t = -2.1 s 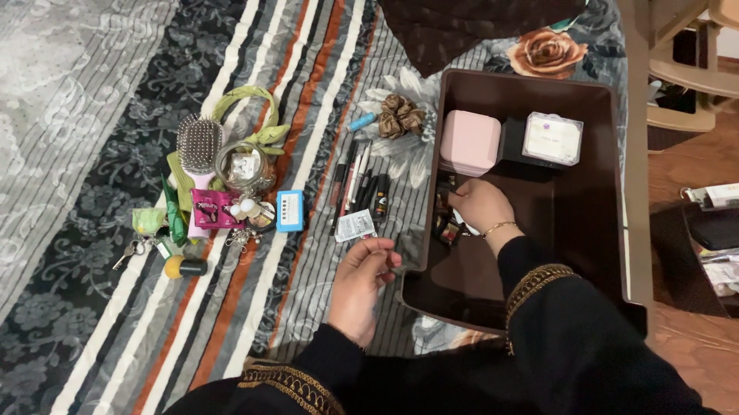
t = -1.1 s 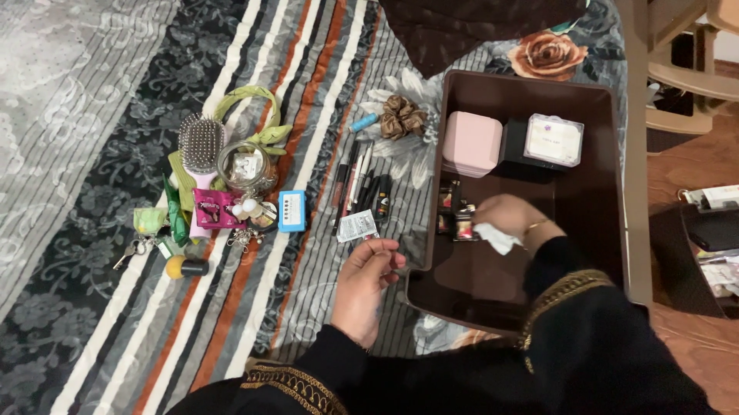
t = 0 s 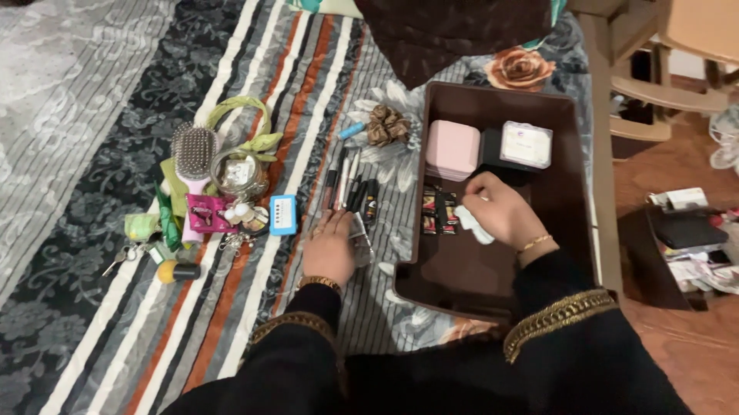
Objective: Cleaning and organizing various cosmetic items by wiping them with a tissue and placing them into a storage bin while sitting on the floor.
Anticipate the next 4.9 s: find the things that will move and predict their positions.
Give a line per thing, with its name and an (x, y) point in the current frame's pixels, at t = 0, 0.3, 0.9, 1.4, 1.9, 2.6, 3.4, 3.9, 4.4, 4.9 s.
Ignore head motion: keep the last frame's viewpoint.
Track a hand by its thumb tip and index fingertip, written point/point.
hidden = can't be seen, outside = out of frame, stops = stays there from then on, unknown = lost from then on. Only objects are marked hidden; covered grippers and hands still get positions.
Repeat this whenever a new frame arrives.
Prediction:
white tissue: (473, 225) (466, 241) (455, 264) (440, 258) (413, 302) (393, 285) (360, 305) (446, 280) (465, 242) (459, 251)
small black sachet with white back: hidden hidden hidden (346, 282) (380, 275) (372, 299) (347, 275) (408, 237) (439, 218) (432, 232)
left hand: (349, 241)/(350, 214) (350, 238)/(347, 213) (346, 276)/(323, 255) (333, 261)/(322, 251) (374, 257)/(373, 246) (361, 252)/(387, 240) (327, 244)/(355, 229) (362, 250)/(376, 231) (346, 244)/(351, 232) (330, 234)/(332, 229)
right hand: (466, 203)/(467, 196) (470, 242)/(458, 223) (462, 260)/(446, 240) (445, 254)/(432, 242) (391, 287)/(393, 272) (399, 275)/(387, 251) (372, 310)/(370, 319) (420, 240)/(415, 249) (443, 221)/(447, 216) (437, 228)/(446, 234)

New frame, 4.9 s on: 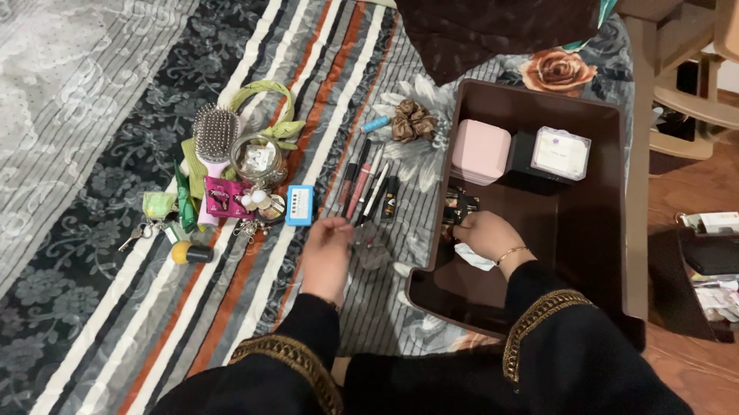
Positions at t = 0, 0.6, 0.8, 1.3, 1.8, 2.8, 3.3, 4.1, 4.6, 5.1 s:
white tissue: (473, 256) (470, 248) (451, 257) (431, 343) (425, 322) (435, 290) (425, 305) (435, 305) (487, 205) (476, 173)
small clear plastic bag with pink item: (371, 246) (364, 231) (378, 231) (400, 272) (398, 269) (386, 262) (398, 269) (405, 256) (486, 163) (466, 134)
left hand: (343, 228)/(345, 223) (363, 243)/(353, 239) (375, 240)/(362, 228) (397, 287)/(402, 289) (400, 277)/(403, 279) (377, 259)/(390, 254) (388, 262)/(403, 256) (404, 269)/(412, 267) (376, 239)/(384, 224) (337, 211)/(343, 200)
right hand: (453, 231)/(461, 237) (459, 224)/(455, 221) (444, 224)/(439, 214) (404, 291)/(404, 293) (402, 273)/(402, 272) (446, 269)/(427, 257) (411, 284)/(404, 272) (412, 265)/(412, 245) (490, 173)/(498, 169) (463, 143)/(463, 126)

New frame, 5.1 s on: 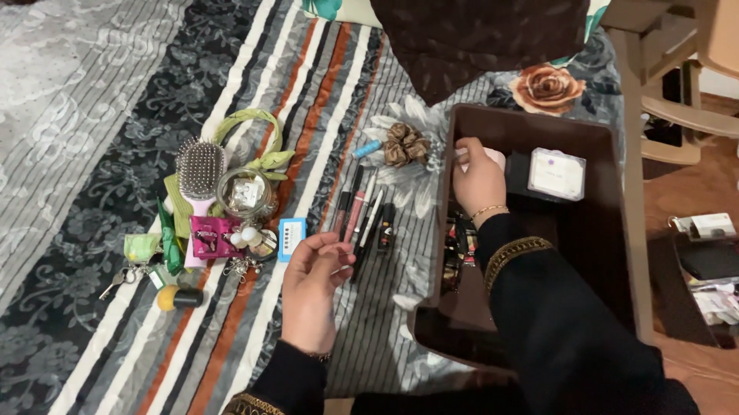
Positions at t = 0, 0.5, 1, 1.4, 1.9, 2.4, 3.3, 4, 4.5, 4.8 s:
white tissue: (474, 196) (462, 168) (480, 235) hidden hidden hidden hidden (472, 310) (463, 310) (448, 338)
brown satin scrunchie: (405, 144) (405, 144) (405, 144) (405, 144) (405, 144) (405, 144) (405, 144) (405, 146) (377, 195) (406, 291)
brown plastic storage bin: (533, 239) (533, 239) (533, 239) (533, 239) (558, 200) (571, 197) (530, 248) (516, 262) stops
round glass jar: (246, 193) (246, 193) (246, 193) (246, 193) (258, 186) (294, 193) (287, 184) (282, 193) stops
left hand: (333, 250)/(338, 238) (324, 252)/(324, 238) (295, 247)/(290, 233) (269, 223)/(251, 199) (276, 210)/(253, 206) (304, 221)/(290, 212) (294, 212)/(290, 190) (403, 182)/(413, 170) (359, 191)/(348, 180) (376, 276)/(388, 254)
right hand: (458, 165)/(457, 148) (459, 168)/(456, 154) (494, 220)/(478, 187) (361, 352)/(350, 338) (390, 276)/(393, 271) (396, 289)/(400, 283) (448, 359)/(426, 349) (464, 280)/(455, 271) (457, 275)/(446, 264) (436, 296)/(438, 237)

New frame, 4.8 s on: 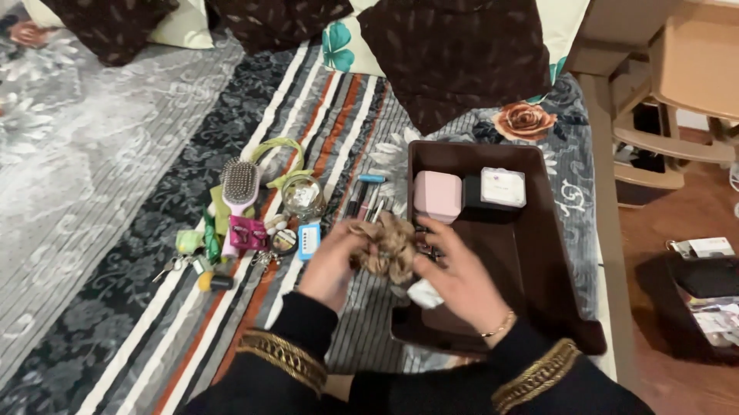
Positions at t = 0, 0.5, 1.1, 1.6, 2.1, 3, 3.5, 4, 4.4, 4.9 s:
white tissue: (425, 294) (430, 315) (396, 322) (417, 300) (421, 322) (511, 260) (518, 269) (497, 297) (430, 232) (430, 249)
brown satin scrunchie: (388, 246) (390, 278) (375, 281) (377, 282) (384, 277) (485, 220) (500, 238) stops
left hand: (369, 241)/(379, 228) (367, 267)/(369, 267) (373, 267)/(377, 267) (362, 262)/(371, 253) (385, 277)/(386, 251) (343, 257)/(343, 247) (385, 276)/(382, 254) (386, 277)/(382, 256) (340, 248)/(336, 222) (329, 244)/(332, 220)
right hand: (414, 260)/(417, 218) (431, 284)/(419, 252) (384, 293)/(384, 266) (409, 267)/(406, 267) (390, 285)/(386, 256) (501, 234)/(510, 216) (518, 249)/(523, 239) (486, 267)/(488, 266) (423, 202)/(419, 197) (390, 185)/(388, 183)

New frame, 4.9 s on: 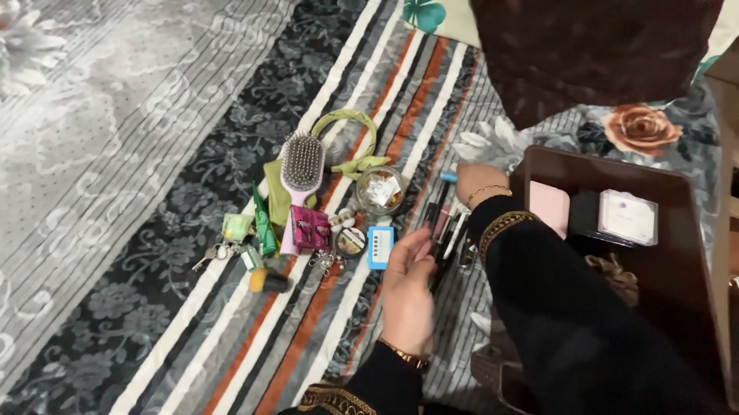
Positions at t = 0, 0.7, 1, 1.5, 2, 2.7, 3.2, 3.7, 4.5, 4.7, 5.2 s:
white tissue: (544, 283) (566, 338) (572, 382) (540, 344) (564, 376) (538, 348) (594, 345) (606, 305) (605, 340) (605, 341) (595, 308)
brown satin scrunchie: (613, 278) (613, 278) (613, 278) (613, 278) (613, 278) (613, 278) (613, 278) (613, 278) (594, 283) (585, 283) (590, 270)
small light blue tube: (450, 176) (535, 276) (546, 314) (531, 281) (537, 340) (534, 301) (576, 292) (626, 260) (628, 276) stops
left hand: (427, 262)/(428, 230) (428, 263)/(399, 215) (492, 294)/(492, 259) (521, 310)/(517, 330) (494, 297)/(497, 315) (503, 311)/(505, 331) (495, 312)/(495, 310) (492, 311)/(495, 305) (492, 311)/(493, 305) (494, 314)/(494, 305) (470, 297)/(480, 290)
right hand: (471, 182)/(464, 177) (548, 267)/(514, 254) (564, 306)/(526, 289) (539, 292)/(525, 273) (535, 329)/(519, 315) (532, 307)/(530, 288) (586, 299)/(584, 285) (631, 284)/(630, 263) (604, 306)/(601, 293) (591, 304)/(597, 289) (599, 281)/(620, 282)

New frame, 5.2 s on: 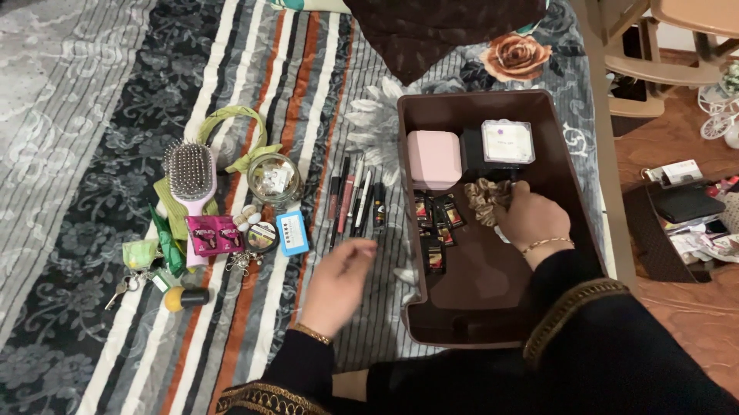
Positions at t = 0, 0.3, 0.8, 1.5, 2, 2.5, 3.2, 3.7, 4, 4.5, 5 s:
white tissue: (502, 233) (493, 234) (468, 230) (450, 244) (403, 275) (435, 233) (398, 278) (413, 265) (392, 317) (413, 322) (429, 327)
blue box with white label: (292, 232) (292, 232) (292, 222) (388, 256) (387, 271) (389, 276) (383, 292) (403, 299) (370, 276) (367, 274) (387, 262)
left hand: (366, 256)/(377, 248) (298, 240)/(295, 220) (312, 239)/(292, 218) (378, 268)/(388, 228) (367, 262)/(363, 253) (377, 261)/(404, 239) (360, 255)/(397, 245) (382, 264)/(419, 258) (338, 254)/(381, 245) (323, 253)/(366, 236) (345, 251)/(385, 232)
right hand: (498, 208)/(519, 203) (485, 209)/(492, 201) (477, 240)/(475, 198) (453, 247)/(449, 229) (408, 287)/(391, 281) (433, 246)/(426, 228) (388, 306)/(383, 286) (413, 286)/(403, 257) (384, 328)/(374, 316) (419, 289)/(411, 295) (400, 280)/(403, 263)

